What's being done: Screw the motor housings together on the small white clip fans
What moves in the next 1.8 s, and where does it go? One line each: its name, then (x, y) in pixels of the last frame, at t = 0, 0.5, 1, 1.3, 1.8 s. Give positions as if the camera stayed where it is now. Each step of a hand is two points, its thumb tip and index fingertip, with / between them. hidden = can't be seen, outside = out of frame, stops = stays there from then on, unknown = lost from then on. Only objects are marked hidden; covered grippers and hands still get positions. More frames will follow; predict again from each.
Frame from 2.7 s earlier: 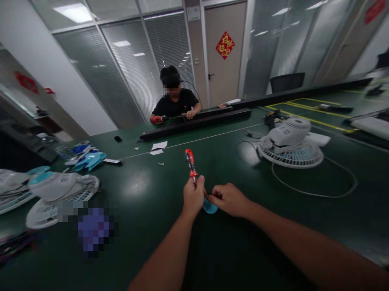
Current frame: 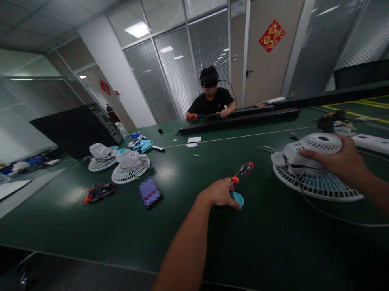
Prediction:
red and black screwdriver: (240, 174) (212, 159) (205, 157) (210, 162) (203, 170)
small white clip fan: (316, 167) (275, 189) (254, 205) (255, 207) (261, 206)
left hand: (240, 210)/(234, 192) (218, 184)/(212, 177) (216, 172)/(208, 171) (215, 175)/(211, 176) (202, 188)/(200, 186)
right hand: (298, 148)/(329, 138) (263, 178)/(278, 156) (235, 196)/(250, 170) (239, 197)/(253, 170) (248, 197)/(260, 167)

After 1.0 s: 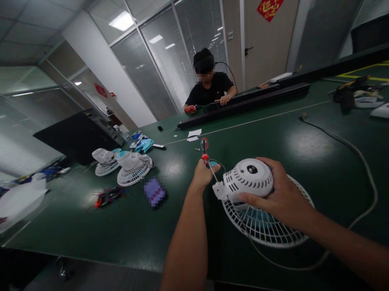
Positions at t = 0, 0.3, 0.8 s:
red and black screwdriver: (205, 151) (211, 156) (205, 165)
left hand: (218, 167)/(210, 166) (218, 170)/(214, 171) (205, 185)/(203, 182)
right hand: (239, 193)/(255, 162) (244, 194)/(258, 161) (253, 194)/(266, 157)

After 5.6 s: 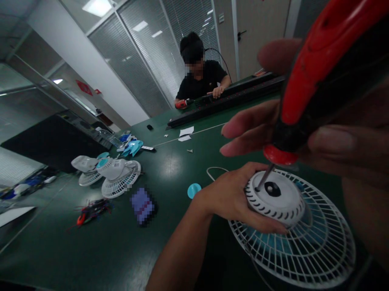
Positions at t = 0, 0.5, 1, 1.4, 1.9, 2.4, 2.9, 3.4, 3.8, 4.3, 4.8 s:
red and black screwdriver: hidden (302, 81) (277, 90) (297, 90) (276, 94) (256, 100) (256, 96) (258, 97) (247, 101) (253, 95) (253, 100)
left hand: (275, 240)/(276, 173) (278, 241)/(281, 177) (276, 242)/(278, 174) (289, 246)/(287, 177) (278, 179)/(267, 181) (269, 177)/(279, 177) (270, 178)/(262, 163) (266, 175)/(254, 173) (262, 175)/(264, 178) (269, 180)/(259, 170) (268, 173)/(270, 174)

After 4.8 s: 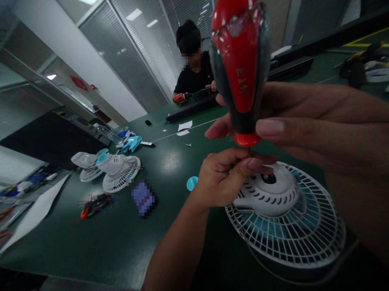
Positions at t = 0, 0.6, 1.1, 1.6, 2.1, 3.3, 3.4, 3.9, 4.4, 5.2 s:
red and black screwdriver: (243, 85) (247, 83) (248, 85) (255, 83) (248, 86) (253, 87) (253, 88) (248, 92) (250, 86) (244, 90)
small white clip fan: (280, 208) (279, 207) (278, 207) (277, 208) (276, 207) (272, 209) stops
left hand: (262, 162)/(265, 164) (265, 164)/(246, 166) (258, 163)/(260, 165) (271, 166)/(256, 163) (263, 161)/(257, 166) (265, 164)/(264, 164) (267, 165)/(261, 161) (269, 162)/(261, 166) (270, 164)/(259, 160) (269, 166)/(264, 162)
right hand: (248, 127)/(226, 120) (230, 154)/(257, 107) (246, 124)/(228, 112) (233, 153)/(254, 107) (244, 122)/(237, 117) (250, 143)/(234, 118) (238, 149)/(237, 118) (254, 127)/(228, 113) (234, 155)/(252, 108) (246, 144)/(246, 109)

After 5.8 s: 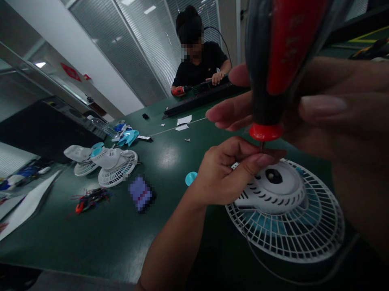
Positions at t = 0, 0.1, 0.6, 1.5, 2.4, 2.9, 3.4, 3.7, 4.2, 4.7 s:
left hand: (274, 158)/(262, 162) (274, 159)/(266, 163) (278, 161)/(262, 166) (275, 160)/(264, 158) (275, 160)/(259, 163) (282, 164)/(261, 162) (273, 162)/(262, 160) (283, 163)/(260, 157) (274, 160)/(261, 161) (283, 158)/(262, 163)

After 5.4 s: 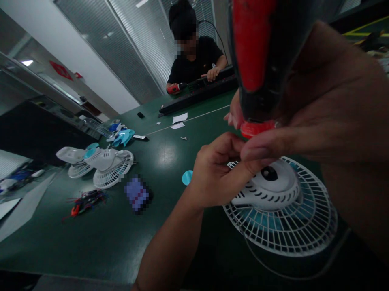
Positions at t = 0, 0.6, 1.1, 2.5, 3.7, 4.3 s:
red and black screwdriver: (264, 65) hidden hidden hidden (257, 63) (261, 64)
left hand: (275, 161)/(256, 160) (281, 163)/(262, 157) (270, 154)/(254, 157) (272, 155)/(257, 160) (275, 161)/(254, 155) (268, 151)/(256, 153)

